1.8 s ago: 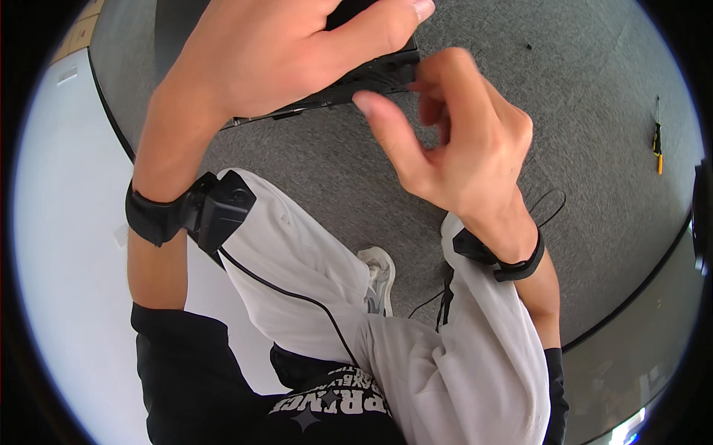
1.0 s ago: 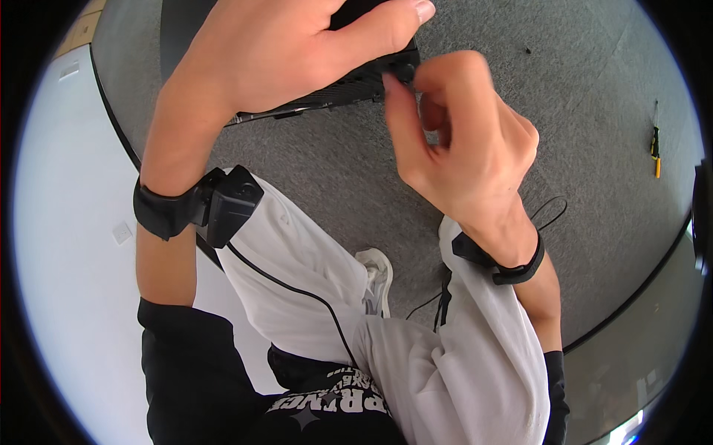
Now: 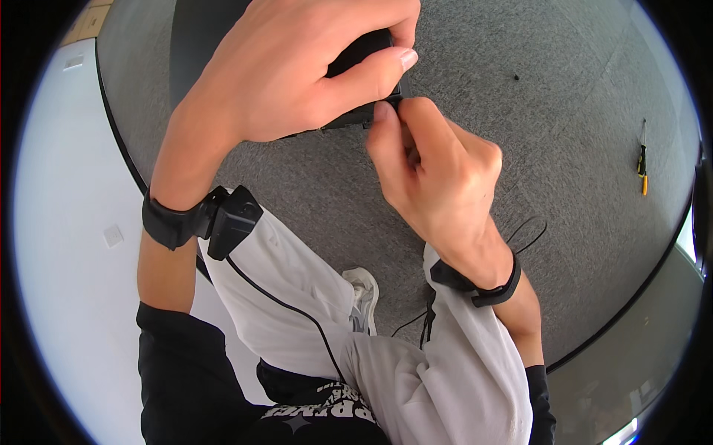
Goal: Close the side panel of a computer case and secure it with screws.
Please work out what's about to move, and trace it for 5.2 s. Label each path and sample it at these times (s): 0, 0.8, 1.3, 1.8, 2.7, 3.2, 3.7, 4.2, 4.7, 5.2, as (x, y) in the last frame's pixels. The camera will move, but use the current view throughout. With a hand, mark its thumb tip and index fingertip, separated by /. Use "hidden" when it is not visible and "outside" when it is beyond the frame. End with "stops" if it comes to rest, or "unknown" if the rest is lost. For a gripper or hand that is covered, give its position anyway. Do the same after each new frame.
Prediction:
black computer case: (284, 56) (281, 66) (274, 150) (249, 92) (263, 30) (263, 36) (267, 38) (262, 37) (268, 40) (283, 31)
black thumbscrew: hidden (388, 103) (373, 136) (373, 136) (419, 129) (419, 135) (420, 129) (422, 124) (423, 126) (410, 100)
left hand: (392, 66)/(381, 48) (395, 61)/(379, 43) (376, 84)/(360, 61) (399, 96)/(383, 74) (444, 87)/(430, 61) (442, 81)/(425, 64) (443, 82)/(427, 60) (444, 82)/(426, 61) (449, 82)/(431, 61) (432, 62)/(415, 45)
right hand: (376, 114)/(408, 144) (393, 100)/(369, 138) (419, 181)/(436, 159) (589, 285)/(611, 199) (410, 126)/(435, 131) (426, 122)/(400, 137) (428, 118)/(405, 135) (415, 124)/(433, 136) (424, 123)/(404, 126) (412, 96)/(393, 102)

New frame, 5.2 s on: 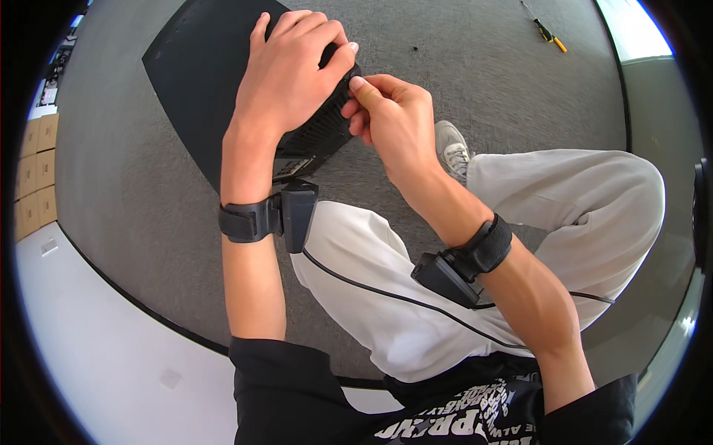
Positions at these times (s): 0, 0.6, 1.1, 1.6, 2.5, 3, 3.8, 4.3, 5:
black computer case: (239, 83) (238, 91) (292, 46) (290, 19) (347, 38) (361, 47) (347, 57) stops
black thumbscrew: (414, 48) (414, 48) (414, 48) hidden hidden (403, 101) (398, 99) stops
left hand: (352, 44)/(334, 44) (334, 57)/(316, 59) (319, 68)/(313, 67) (323, 68)/(313, 70) (337, 55)/(329, 54) (344, 42)/(333, 43) (322, 48)/(311, 48) (314, 48)/(297, 47) (324, 46)/(300, 51)
right hand: (354, 77)/(344, 92) (389, 132)/(383, 112) (364, 130)/(348, 113) (402, 48)/(412, 38) (377, 137)/(378, 139) (372, 123)/(375, 124) (365, 120)/(365, 119) stops

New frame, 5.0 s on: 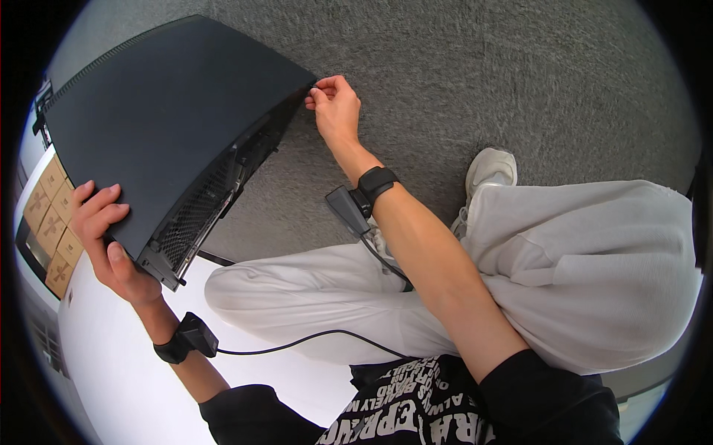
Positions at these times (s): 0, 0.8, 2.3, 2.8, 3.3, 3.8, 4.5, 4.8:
right hand: (317, 84)/(316, 83) (320, 72)/(308, 88) (321, 73)/(313, 89) (320, 74)/(312, 90) (320, 74)/(313, 90) (324, 71)/(314, 90) (322, 79)/(314, 89) (320, 79)/(315, 87)

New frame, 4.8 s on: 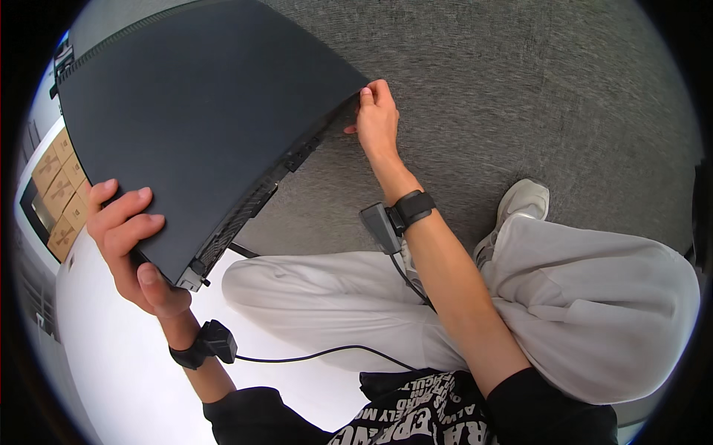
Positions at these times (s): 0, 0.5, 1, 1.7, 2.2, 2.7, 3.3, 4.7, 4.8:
black computer case: (203, 120) (200, 119) (206, 110) (203, 113) (216, 105) (182, 108) (175, 117) (136, 169) (148, 157)
left hand: (145, 264)/(148, 215) (146, 265)/(150, 218) (144, 267)/(150, 221) (150, 274)/(156, 228) (152, 273)/(157, 226) (168, 278)/(176, 232) (172, 267)/(166, 198) (193, 223)/(168, 191) (192, 218)/(167, 182)
right hand: (366, 86)/(359, 93) (363, 90)/(354, 100) (366, 88)/(361, 97) (367, 89)/(358, 98) (370, 88)/(361, 98) (315, 59)/(316, 44) (294, 73)/(290, 55) (151, 165)/(145, 94) (176, 154)/(162, 87)

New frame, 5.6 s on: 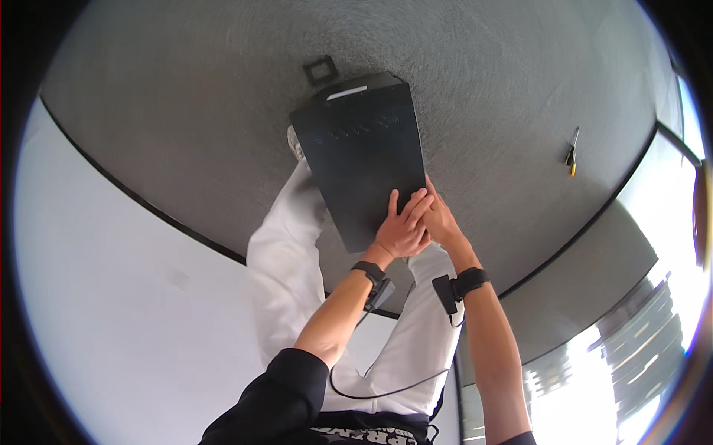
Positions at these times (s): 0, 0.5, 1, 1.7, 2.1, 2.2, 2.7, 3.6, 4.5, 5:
black computer case: (363, 159) (371, 156) (365, 154) (363, 127) (367, 127) (366, 126) (373, 135) (359, 131) (350, 131) (350, 134)
square black metal bracket: (321, 71) (321, 71) (321, 71) (327, 77) (326, 72) (318, 62) (359, 121) (371, 171) stops
left hand: (429, 230)/(428, 211) (406, 214)/(417, 203) (268, 57)/(270, 61) (306, 86)/(310, 80) (305, 75)/(308, 75) (299, 67)/(302, 68) (308, 124)/(314, 128) (313, 87)/(321, 76) (291, 60)/(301, 63) (287, 65)/(302, 66)
right hand: (421, 200)/(415, 187) (412, 202)/(419, 181) (373, 125)/(391, 92) (373, 140)/(388, 103) (378, 138)/(395, 100) (378, 133)/(395, 96) (409, 99)/(421, 80) (411, 194)/(394, 195) (410, 189)/(393, 196) (416, 193)/(403, 199)

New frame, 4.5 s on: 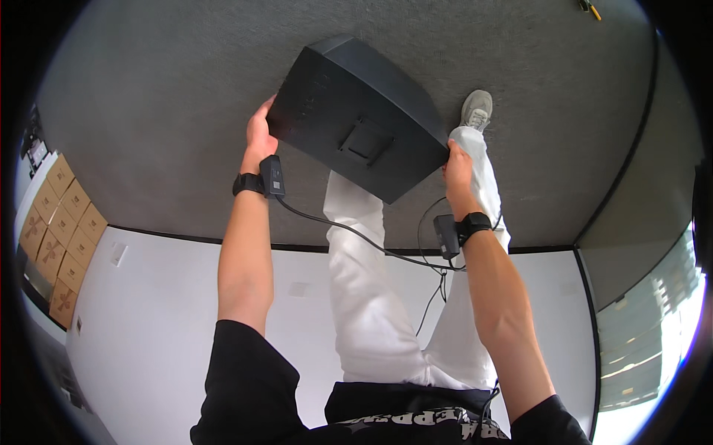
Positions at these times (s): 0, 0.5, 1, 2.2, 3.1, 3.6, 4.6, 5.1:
black computer case: (359, 117) (361, 119) (373, 121) (383, 127) (376, 128) (379, 128) (391, 132) (382, 131)
left hand: (268, 96)/(280, 91) (269, 101)/(283, 92) (286, 85)/(296, 84) (311, 100)/(298, 96) (300, 122)/(292, 111) (285, 113)/(291, 113) (337, 72)/(329, 66) (321, 75)/(327, 67)
right hand: (451, 136)/(441, 151) (460, 137)/(450, 150) (470, 142)/(461, 156) (470, 149)/(458, 161) (466, 128)/(461, 143) (472, 140)/(458, 147) (439, 165)/(424, 172) (441, 157)/(419, 162)

